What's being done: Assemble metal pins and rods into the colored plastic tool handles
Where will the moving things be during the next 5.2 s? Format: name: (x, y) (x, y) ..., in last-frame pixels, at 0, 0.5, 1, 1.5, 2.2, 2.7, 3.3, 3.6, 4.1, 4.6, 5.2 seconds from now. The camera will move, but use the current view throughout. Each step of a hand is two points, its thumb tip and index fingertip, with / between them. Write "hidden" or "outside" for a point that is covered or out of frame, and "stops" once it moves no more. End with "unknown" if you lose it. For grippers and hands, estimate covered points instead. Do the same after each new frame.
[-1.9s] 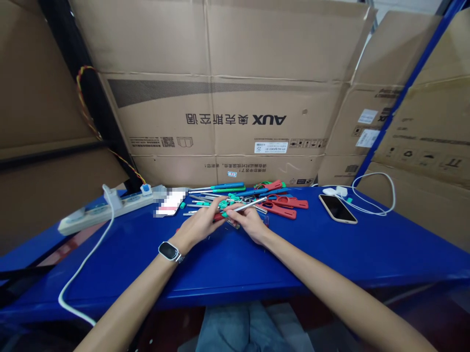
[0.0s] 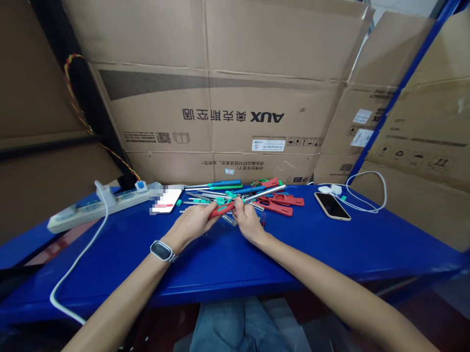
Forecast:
red long-neck lighter: (233, 205) (238, 198) (242, 205) (243, 210) (246, 213) (239, 215) (212, 237) (217, 238) (216, 238) (213, 241) (213, 241)
small clear-handled screwdriver: (265, 229) (265, 229) (265, 229) (265, 229) (265, 229) (265, 229) (265, 229) (265, 228) (266, 226) (227, 202) (220, 210)
left hand: (218, 215)/(214, 215) (227, 222)/(231, 203) (220, 230)/(207, 228) (213, 219)/(205, 225) (217, 230)/(216, 229) (214, 224)/(214, 228) (223, 246)/(218, 229) (228, 251)/(226, 234) (226, 245)/(224, 234) (201, 198)/(201, 211) (204, 203)/(199, 215)
right hand: (237, 196)/(240, 218) (227, 203)/(228, 206) (234, 206)/(239, 207) (236, 218)/(236, 213) (240, 225)/(241, 214) (233, 225)/(235, 214) (217, 249)/(217, 233) (243, 224)/(243, 223) (261, 219)/(266, 226) (218, 194)/(224, 197) (218, 213)/(222, 210)

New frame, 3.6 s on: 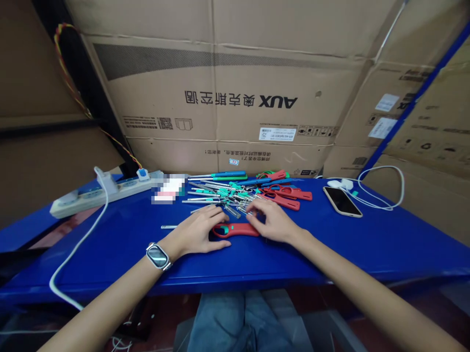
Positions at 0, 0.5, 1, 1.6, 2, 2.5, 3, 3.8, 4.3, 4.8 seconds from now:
red long-neck lighter: (221, 230) (220, 230) (217, 233) (217, 233) (217, 233) (217, 233) (216, 227) (211, 228) stops
small clear-handled screwdriver: (269, 218) (269, 221) (231, 193) (228, 199) (240, 192) (238, 194) (250, 191) (250, 191) (245, 195) (243, 195)
left hand: (232, 244)/(230, 226) (230, 237)/(228, 225) (204, 188)/(205, 201) (207, 193)/(203, 206) (222, 207)/(218, 213) (219, 208)/(214, 212) (231, 233)/(228, 228) (223, 219)/(219, 228) (231, 216)/(228, 216) (229, 215)/(227, 218)
right hand: (248, 217)/(248, 215) (267, 212)/(272, 220) (222, 184)/(229, 188) (222, 205)/(226, 201) (234, 192)/(239, 190) (233, 195)/(237, 192) (247, 188)/(252, 186) (252, 188)/(255, 185) (247, 191)/(250, 188) (241, 192)/(245, 191)

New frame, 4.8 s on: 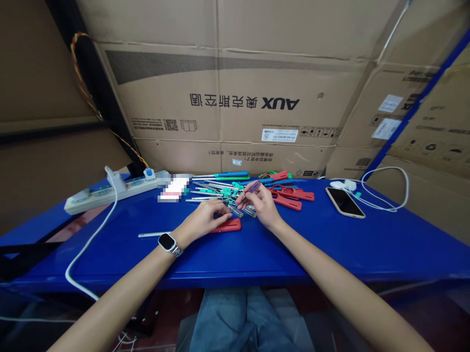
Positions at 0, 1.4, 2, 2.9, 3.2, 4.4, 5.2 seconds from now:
left hand: (231, 215)/(230, 217) (239, 231)/(236, 221) (238, 229)/(235, 223) (236, 192)/(234, 194) (251, 180)/(243, 185) (243, 187)/(246, 187) (246, 186)/(241, 190)
right hand: (243, 192)/(247, 191) (238, 194)/(245, 197) (235, 198)/(242, 200) (232, 200)/(240, 201) (232, 199)/(233, 196) (238, 195)/(236, 195) (233, 197)/(240, 195)

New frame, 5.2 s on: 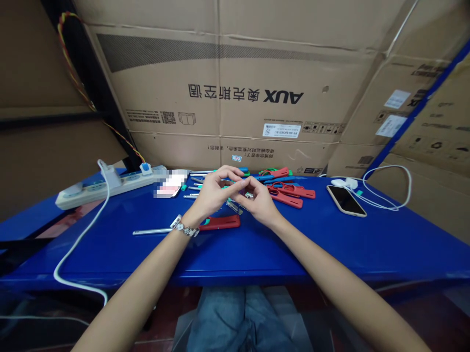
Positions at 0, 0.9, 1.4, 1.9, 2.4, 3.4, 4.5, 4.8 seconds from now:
small clear-handled screwdriver: (241, 191) (243, 190) (243, 190) (241, 190) (242, 197) (240, 196) (239, 195) (265, 216)
left hand: (246, 183)/(241, 186) (248, 184)/(242, 183) (242, 183)/(240, 182) (232, 181)/(235, 177) (238, 224)/(234, 223) (238, 225)/(234, 222) (239, 225)/(239, 221) (226, 230)/(226, 211)
right hand: (232, 193)/(239, 192) (229, 192)/(241, 194) (229, 196)/(242, 197) (235, 191)/(241, 191) (234, 191)/(226, 183) (230, 188)/(235, 190) (236, 188)/(237, 184) (250, 198)/(253, 200)

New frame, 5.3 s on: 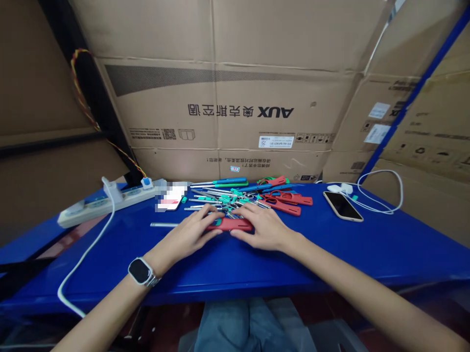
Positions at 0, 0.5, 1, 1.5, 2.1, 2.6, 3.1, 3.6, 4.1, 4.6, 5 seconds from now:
red long-neck lighter: (218, 225) (229, 174) (223, 176) stops
blue plastic handle shell: hidden (275, 182) hidden hidden (256, 185) (254, 178) (248, 181) (239, 175) (240, 200) (234, 195) (229, 235)
left hand: (221, 229)/(226, 215) (219, 178)/(228, 174) (216, 179)/(222, 177) (218, 181)/(224, 176) (250, 191)/(250, 188) (248, 178)/(251, 176) (240, 188)/(245, 177) (233, 172)/(234, 178) (236, 194)/(232, 200) (232, 205)/(231, 187) (225, 244)/(224, 233)
right hand: (234, 231)/(232, 213) (241, 179)/(239, 174) (236, 178)/(233, 170) (244, 179)/(241, 175) (260, 189)/(258, 186) (260, 182)/(255, 178) (255, 189)/(252, 181) (261, 182)/(261, 188) (259, 177)/(263, 181) (246, 194)/(248, 197) (245, 228)/(247, 231)

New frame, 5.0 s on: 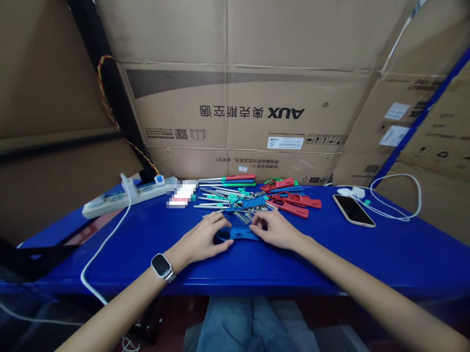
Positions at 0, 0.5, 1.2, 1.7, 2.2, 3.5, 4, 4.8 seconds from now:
small igniter with thin wire: hidden hidden (227, 187) (231, 177) (230, 176) (237, 198) (239, 204) (238, 205)
clear lighter fuel tank with tube: hidden (252, 219) (252, 219) (250, 213) (251, 210) (253, 205) (255, 208) (253, 215)
left hand: (231, 242)/(231, 231) (216, 195)/(223, 196) (227, 190)/(231, 191) (228, 182)/(233, 178) (227, 179)/(231, 175) (236, 205)/(242, 202) (239, 207)/(237, 207) (239, 206)/(236, 207)
right hand: (251, 227)/(254, 230) (244, 205)/(240, 195) (250, 198)/(249, 193) (242, 207)/(245, 190) (242, 211)/(240, 202) (242, 204)/(240, 200) (244, 207)/(244, 206) (244, 209)/(240, 207)

